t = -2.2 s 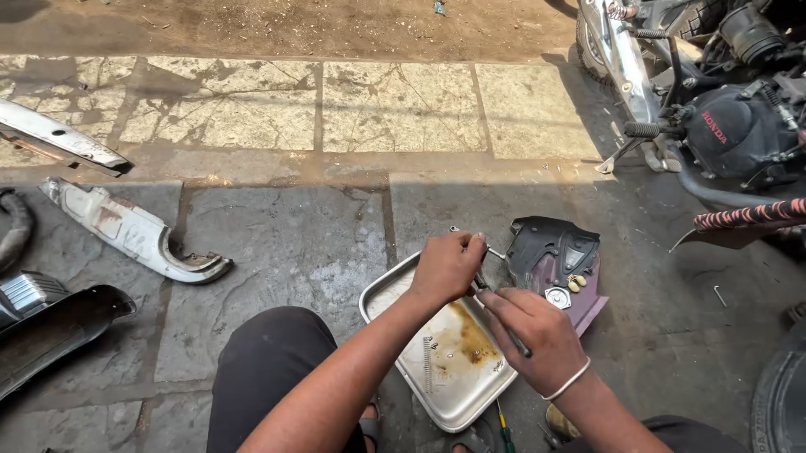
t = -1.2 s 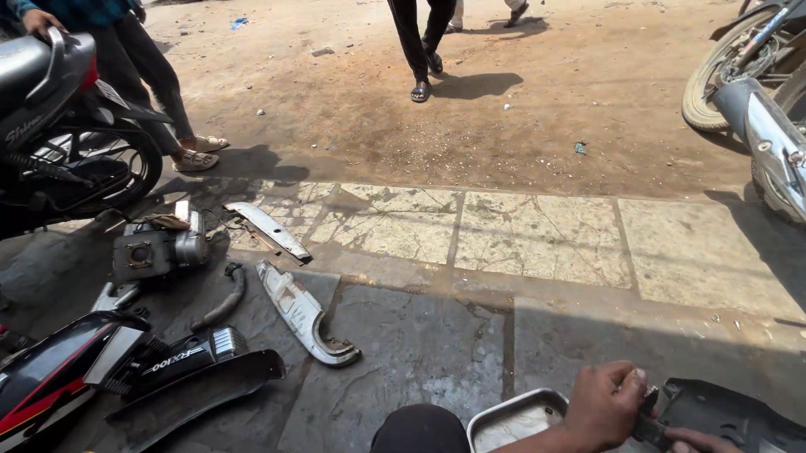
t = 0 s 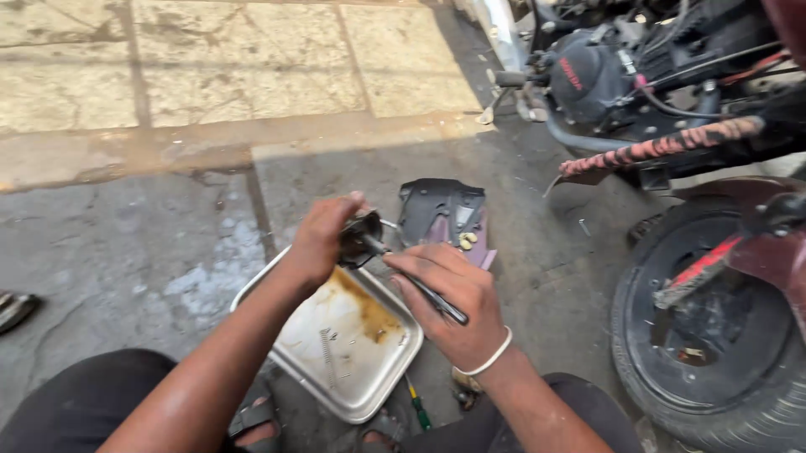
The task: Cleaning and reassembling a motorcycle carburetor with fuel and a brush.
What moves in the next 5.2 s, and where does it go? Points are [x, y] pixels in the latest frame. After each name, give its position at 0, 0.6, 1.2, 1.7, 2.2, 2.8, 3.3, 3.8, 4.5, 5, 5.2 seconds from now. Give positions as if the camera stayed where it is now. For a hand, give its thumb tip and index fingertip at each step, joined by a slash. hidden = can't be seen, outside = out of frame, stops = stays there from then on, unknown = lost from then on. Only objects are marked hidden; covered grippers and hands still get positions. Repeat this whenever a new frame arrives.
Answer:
metal carburetor float bowl: [359, 239] [352, 241] [358, 246] [359, 234] [354, 243] [334, 192] [312, 194] [332, 261] [322, 221] [320, 212] [320, 212]
dark-handled cleaning brush: [416, 279] [377, 304] [394, 272] [410, 261] [412, 251] [349, 286] [358, 309] [370, 278] [370, 257] [358, 267] [380, 243]
left hand: [344, 211]/[352, 210] [342, 201]/[343, 236] [351, 209]/[354, 226] [367, 218]/[360, 222] [367, 227]/[352, 238] [328, 175]/[343, 189] [291, 158]/[326, 179] [342, 225]/[339, 253] [342, 208]/[333, 218] [340, 195]/[328, 209] [345, 200]/[333, 206]
right hand: [395, 281]/[387, 256] [371, 295]/[359, 269] [385, 258]/[378, 241] [395, 261]/[385, 246] [401, 253]/[388, 250] [347, 292]/[344, 282] [354, 307]/[355, 300] [359, 278]/[349, 260] [353, 261]/[346, 248] [352, 266]/[342, 247] [373, 246]/[363, 232]

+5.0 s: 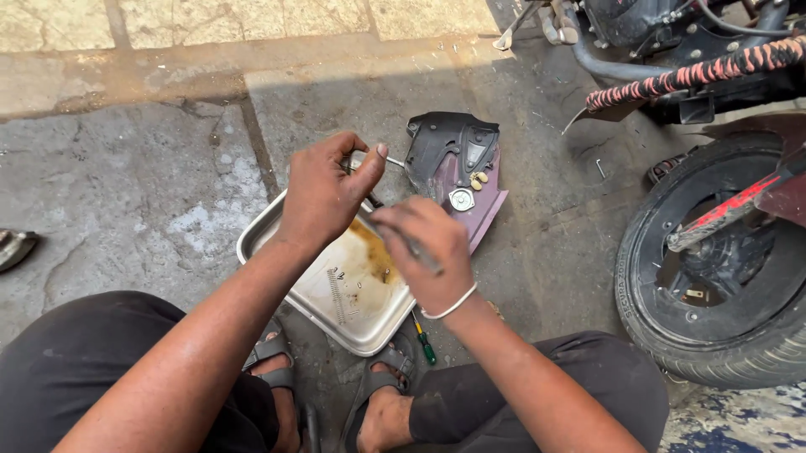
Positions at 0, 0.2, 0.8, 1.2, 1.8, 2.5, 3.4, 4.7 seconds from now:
metal carburetor float bowl: [356, 167] [358, 168] [360, 162] [365, 153] [343, 138] [337, 155] [365, 176] [358, 206]
dark-handled cleaning brush: [401, 233] [424, 206] [410, 225] [446, 204] [404, 240] [385, 258] [412, 224] [394, 249]
left hand: [381, 149]/[364, 164] [388, 156]/[372, 161] [374, 125]/[375, 145] [386, 134]/[384, 154] [321, 101]/[354, 114] [327, 99]/[352, 141] [361, 159]/[357, 176] [357, 180]/[355, 185]
right hand: [392, 231]/[383, 210] [417, 209]/[405, 193] [406, 222]/[394, 203] [408, 224]/[399, 215] [399, 239]/[391, 238] [379, 260]/[377, 257] [391, 220]/[386, 203] [380, 244]/[367, 223]

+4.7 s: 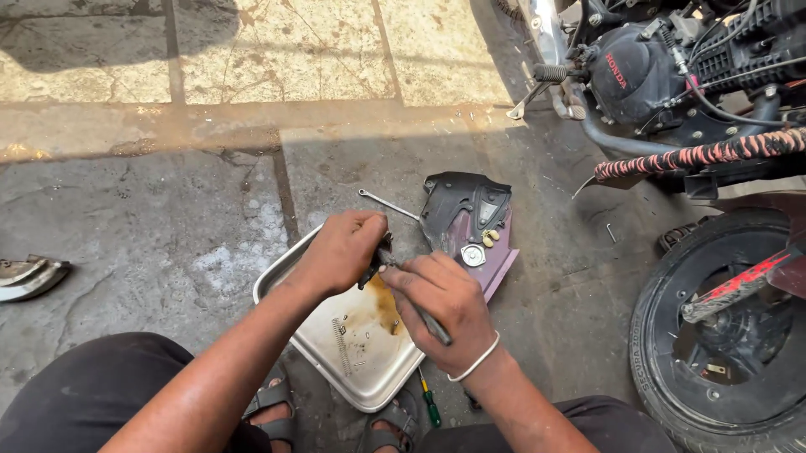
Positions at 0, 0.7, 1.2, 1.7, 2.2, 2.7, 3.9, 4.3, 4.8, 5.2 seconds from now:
metal carburetor float bowl: [377, 257] [365, 257] [360, 227] [360, 218] [356, 221] [374, 230] [341, 243] [350, 246] [362, 255] [370, 250]
dark-handled cleaning brush: [412, 299] [436, 319] [421, 273] [380, 288] [385, 293] [307, 253] [425, 270] [414, 279] [393, 312] [418, 250]
left hand: [378, 233]/[374, 237] [376, 217]/[368, 236] [359, 188]/[374, 214] [354, 170]/[387, 201] [356, 174]/[382, 191] [381, 200]/[385, 211] [332, 205]/[347, 205] [348, 213]/[367, 217] [368, 228]/[383, 239] [366, 213]/[372, 229]
right hand: [399, 294]/[389, 274] [398, 293]/[384, 272] [464, 240]/[440, 241] [388, 302]/[390, 291] [389, 305]/[390, 298] [405, 297]/[397, 275] [391, 265]/[378, 241] [385, 271]/[373, 250] [375, 293]/[363, 271] [385, 259]/[386, 243]

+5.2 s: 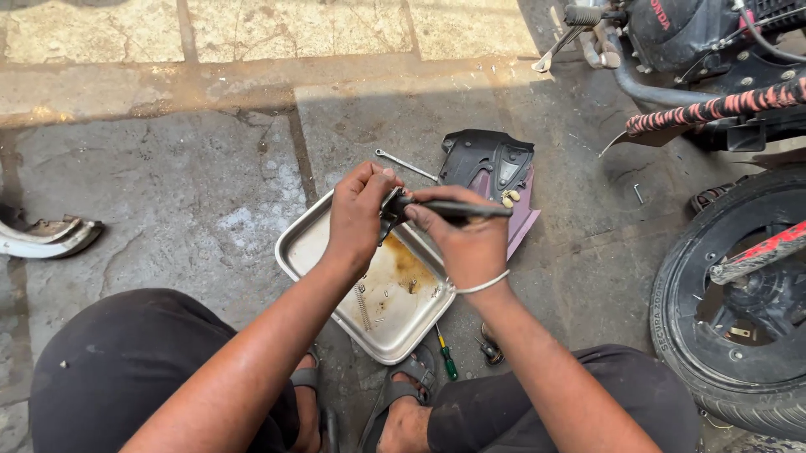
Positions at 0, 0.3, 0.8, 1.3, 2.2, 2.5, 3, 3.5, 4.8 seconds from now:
metal carburetor float bowl: [390, 211] [398, 226] [395, 220] [394, 247] [395, 244] [396, 203] [378, 194] [387, 181] [379, 180]
dark-handled cleaning brush: [443, 208] [452, 238] [451, 237] [480, 254] [434, 253] [430, 209] [415, 256] [373, 252] [366, 258]
left hand: [386, 172]/[392, 189] [401, 192]/[398, 213] [392, 186]/[402, 201] [405, 201]/[407, 248] [393, 190]/[404, 226] [394, 168]/[405, 189] [370, 163]/[407, 182] [403, 212]/[385, 145] [391, 177]/[388, 167]
right hand: [406, 221]/[406, 204] [406, 247]/[403, 237] [402, 247]/[404, 236] [423, 258]/[423, 255] [411, 237]/[417, 232] [430, 199]/[438, 200] [426, 253]/[424, 260] [503, 333]/[515, 321] [411, 293]/[410, 281]

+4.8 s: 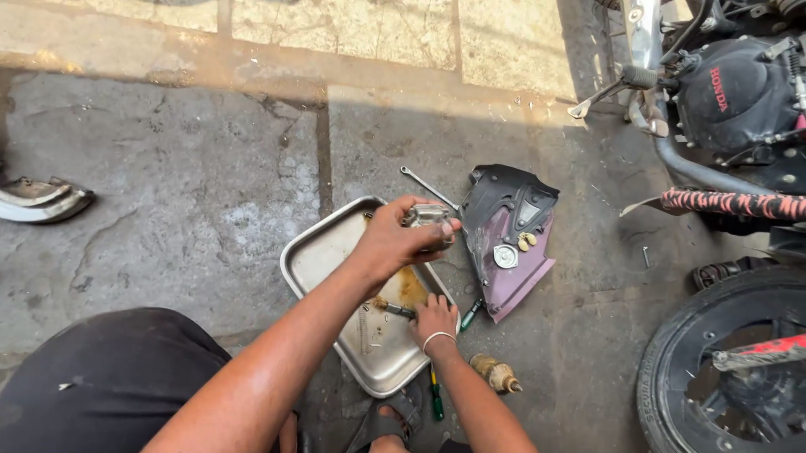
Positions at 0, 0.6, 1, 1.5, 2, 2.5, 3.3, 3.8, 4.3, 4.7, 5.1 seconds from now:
metal carburetor float bowl: [429, 224] [409, 215] [411, 215] [401, 211] [410, 263] [375, 290] [380, 276] [387, 266] [407, 273] [426, 261] [417, 261]
dark-handled cleaning brush: [403, 311] [421, 275] [424, 257] [428, 235] [534, 398] [501, 396] [503, 404] [519, 381] [456, 327] [437, 330] [570, 345]
left hand: [445, 227]/[440, 209] [431, 212]/[419, 198] [432, 207]/[420, 201] [411, 196]/[409, 196] [425, 235]/[418, 251] [395, 261]/[381, 282] [397, 247]/[392, 273] [401, 237]/[405, 256] [417, 238]/[423, 238] [433, 294]/[447, 256] [423, 298]/[442, 255]
right hand: [416, 323]/[417, 310] [427, 283]/[428, 283] [400, 244]/[402, 243] [405, 251]/[405, 246] [443, 326]/[439, 305] [426, 324]/[423, 303] [432, 317]/[431, 297] [439, 305]/[440, 290] [424, 306]/[431, 299] [405, 318]/[402, 313] [448, 307]/[451, 290]

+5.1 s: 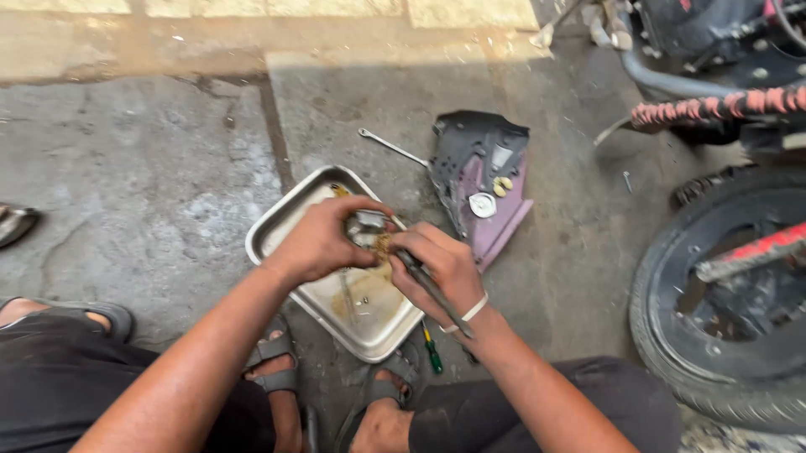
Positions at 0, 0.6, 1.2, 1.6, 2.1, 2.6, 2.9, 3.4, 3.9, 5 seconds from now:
metal carburetor float bowl: [366, 229] [366, 227] [349, 218] [349, 212] [365, 216] [370, 261] [372, 253] [366, 251] [363, 236] [362, 248]
dark-handled cleaning brush: [423, 279] [427, 253] [423, 248] [384, 274] [384, 252] [422, 272] [430, 246] [420, 249] [425, 249] [420, 255]
left hand: [378, 265]/[392, 218] [381, 260]/[386, 212] [364, 246]/[362, 202] [365, 233]/[352, 192] [374, 235]/[379, 183] [378, 278]/[389, 240] [371, 272]/[389, 230] [378, 268]/[385, 229] [373, 258]/[378, 216] [378, 268]/[383, 230]
right hand: [399, 269]/[399, 251] [397, 243]/[395, 229] [398, 249]/[398, 247] [388, 275]/[385, 260] [377, 252]/[378, 250] [385, 261]/[387, 247] [398, 243]/[399, 234] [387, 244]/[389, 232] [391, 238]/[394, 225] [390, 245]/[384, 226]

